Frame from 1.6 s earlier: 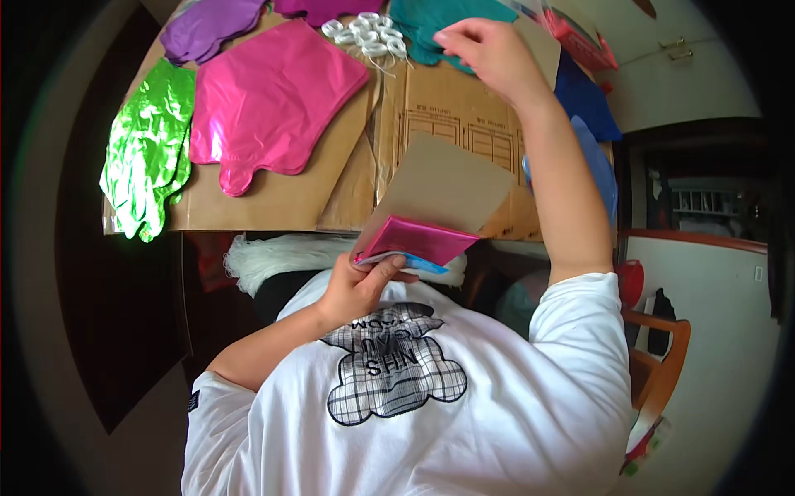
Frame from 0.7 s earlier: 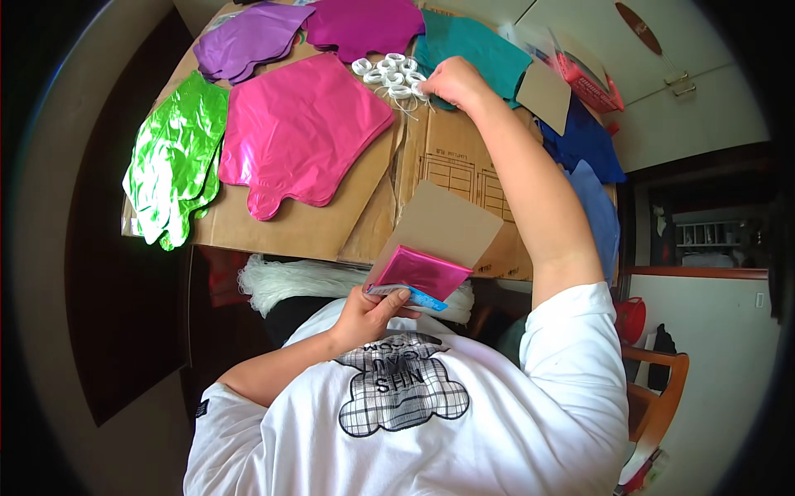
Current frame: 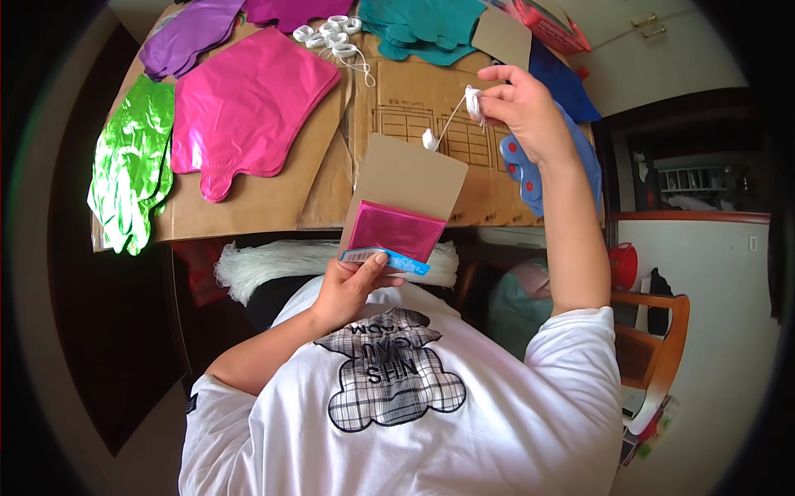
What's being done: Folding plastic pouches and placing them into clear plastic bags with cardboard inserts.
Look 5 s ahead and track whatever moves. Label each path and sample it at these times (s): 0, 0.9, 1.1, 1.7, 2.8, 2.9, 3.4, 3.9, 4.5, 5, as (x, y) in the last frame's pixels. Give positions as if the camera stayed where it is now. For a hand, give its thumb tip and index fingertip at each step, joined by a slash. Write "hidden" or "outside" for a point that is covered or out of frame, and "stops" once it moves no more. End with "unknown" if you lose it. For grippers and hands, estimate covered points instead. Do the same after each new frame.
cardboard insert with folded pink foil pouch: (400, 210) (390, 228) (386, 223) (376, 216) (355, 209) (353, 208) (375, 220) (374, 237) (366, 233) (364, 227)
white string coil: (473, 103) (517, 71) (514, 68) (497, 113) (521, 9) (500, 37) (461, 159) (383, 240) hidden hidden
white string coil: (430, 140) (502, 88) (491, 101) (458, 161) (431, 162) stops
left hand: (379, 254)/(395, 254) (365, 272)/(378, 268) (361, 271)/(375, 268) (354, 264)/(368, 263) (339, 262)/(356, 260) (336, 261)/(353, 257) (352, 269)/(366, 263) (360, 275)/(375, 266) (353, 269)/(371, 272) (349, 269)/(366, 265)
right hand: (478, 96)/(479, 74) (522, 71)/(497, 42) (517, 70)/(495, 41) (492, 129)/(478, 115) outside (512, 24)/(497, 27) (470, 154)/(455, 144) (391, 241)/(391, 234) (373, 220)/(364, 233) (374, 218)/(369, 230)

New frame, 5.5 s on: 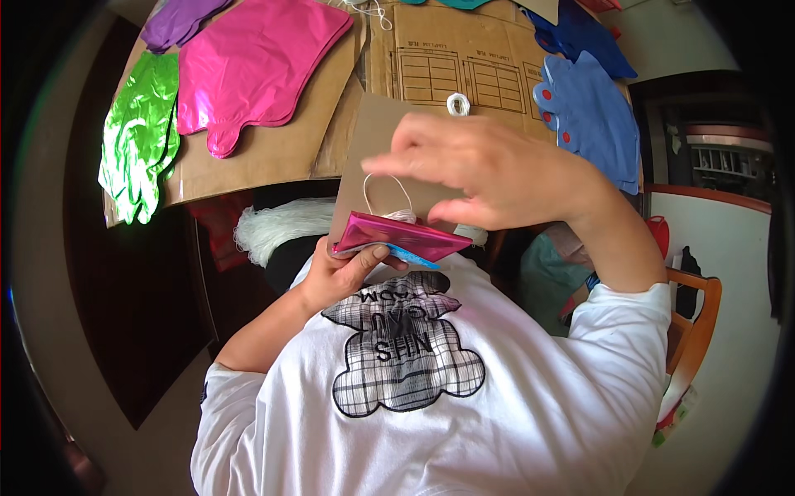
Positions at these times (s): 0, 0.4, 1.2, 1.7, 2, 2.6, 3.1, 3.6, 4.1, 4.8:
cardboard insert with folded pink foil pouch: (397, 198) (393, 191) (392, 175) (389, 167) (389, 158) (388, 157) (392, 155) (400, 155) (403, 170) (396, 185)
white string coil: (457, 104) (457, 104) (457, 104) (457, 104) (453, 95) (404, 13) stops
left hand: (383, 248)/(399, 230) (379, 239)/(397, 230) (378, 218)/(390, 225) (382, 208)/(387, 215) (375, 199)/(382, 205) (376, 200)/(384, 205) (376, 202)/(389, 209) (386, 203)/(396, 206) (382, 221)/(391, 214) (385, 242)/(389, 234)
right hand: (434, 197)/(386, 172) (430, 212)/(404, 214) (391, 188)/(397, 195) (395, 176)/(410, 148) (445, 115)/(460, 96) (449, 47)/(457, 42) (433, 215)/(428, 216) (447, 167)/(453, 154) (452, 180)/(437, 162) (440, 224)/(429, 206)

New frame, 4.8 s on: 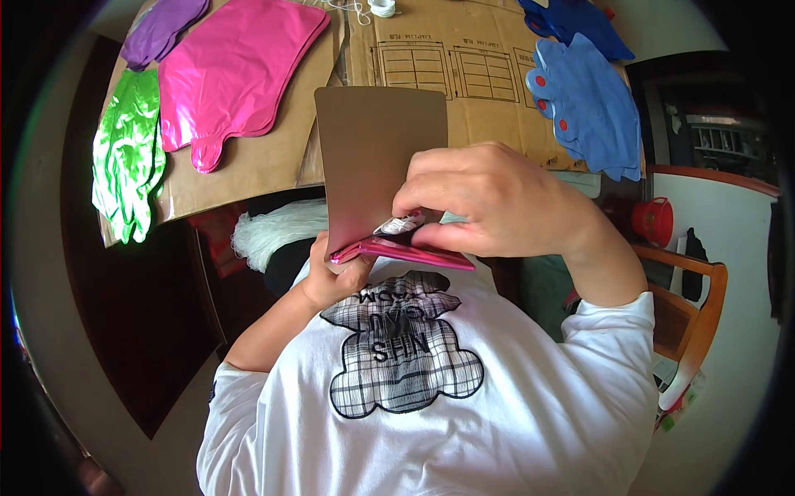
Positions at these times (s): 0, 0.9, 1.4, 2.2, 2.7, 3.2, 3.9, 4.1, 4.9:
cardboard insert with folded pink foil pouch: (385, 186) (379, 162) (378, 160) (385, 158) stops
white string coil: (399, 226) (479, 82) outside (521, 114) (511, 104) (536, 103) (514, 91) (512, 89) (514, 98)
left hand: (378, 245)/(381, 237) (360, 209)/(368, 219) (361, 209)/(368, 217) (362, 205)/(370, 215) (363, 207)/(370, 218) (362, 206)/(369, 217) (362, 208)/(368, 220) stops
right hand: (429, 228)/(415, 211) (499, 76)/(490, 74) outside (523, 106)/(519, 95) (519, 113)/(531, 111) (540, 99)/(538, 95) (530, 86)/(540, 86) (512, 94)/(522, 90) (516, 75)/(498, 62)

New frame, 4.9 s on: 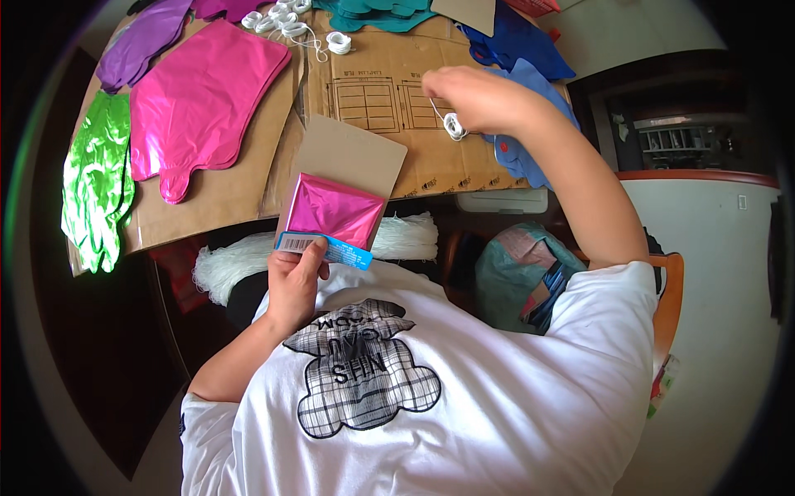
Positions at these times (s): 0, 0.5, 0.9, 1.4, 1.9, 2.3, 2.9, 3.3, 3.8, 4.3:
cardboard insert with folded pink foil pouch: (340, 193) (337, 194) (341, 196) (342, 196) (340, 196) (343, 201) (350, 208) (345, 220) (346, 219) (348, 214)
white string coil: (455, 125) (452, 125) (453, 120) (447, 112) (432, 129) (430, 132) (372, 176) (346, 205) hidden hidden
left hand: (323, 238)/(328, 251) (320, 240)/(325, 251) (320, 240)/(328, 253) (320, 240)/(328, 251) (319, 241)/(327, 252) (321, 246)/(329, 256) (332, 253)/(340, 263) stops
right hand: (457, 103)/(440, 93) (455, 130)/(464, 131) (452, 102)/(449, 97) (453, 110)/(467, 115) (441, 126)/(427, 111) (441, 146)/(439, 137) (390, 187)/(390, 180) (380, 221)/(373, 214) (383, 240)/(374, 240) (373, 199)/(364, 183)

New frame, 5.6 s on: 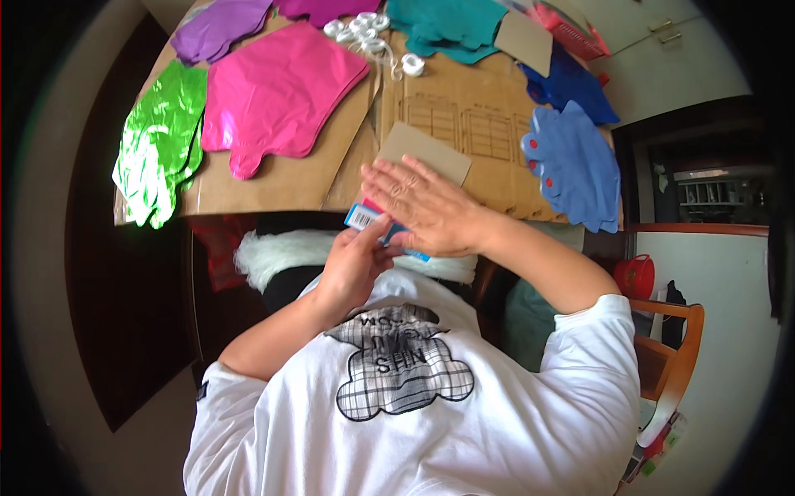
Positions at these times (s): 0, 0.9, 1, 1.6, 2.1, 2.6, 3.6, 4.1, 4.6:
cardboard insert with folded pink foil pouch: (407, 190) (412, 195) (414, 191) (404, 200) (405, 192) (372, 229) (447, 228) (421, 268) (433, 251)
clear plastic bag: hidden outside outside outside outside (457, 179) (439, 263) (426, 179) (433, 177)
left hand: (383, 217)/(392, 224) (380, 225)/(383, 242) (380, 223)/(381, 238) (373, 230)/(376, 242) (372, 221)/(375, 240) (341, 259)/(349, 269) (416, 269)/(417, 273) (393, 171)/(394, 161) (402, 181)/(391, 175)
right hand: (393, 242)/(367, 186) (505, 7)/(506, 9) outside (501, 1)/(508, 0) outside (491, 149)/(483, 151) (457, 256)/(450, 254) (454, 277)/(442, 278) (467, 264)/(457, 263)

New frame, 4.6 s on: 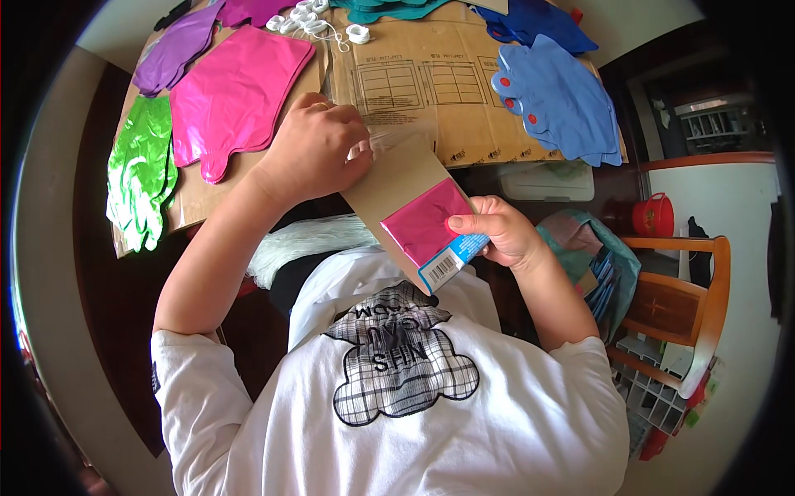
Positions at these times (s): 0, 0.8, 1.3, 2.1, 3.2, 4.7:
cardboard insert with folded pink foil pouch: (416, 213) (426, 205) (428, 197) (419, 181) (416, 184) (416, 187)
clear plastic bag: (391, 134) (402, 137) (407, 135) (411, 140) (413, 146) (413, 146)
left hand: (366, 148)/(354, 145) (354, 159)/(366, 145) (362, 161)/(361, 155) (360, 174)/(374, 145) (379, 172)/(382, 161) (380, 181)/(387, 165)
right hand: (455, 220)/(445, 222) (458, 215)/(455, 220) (455, 210)/(455, 216) (441, 198)/(437, 203) (436, 199)/(435, 205) (436, 204)/(431, 207)

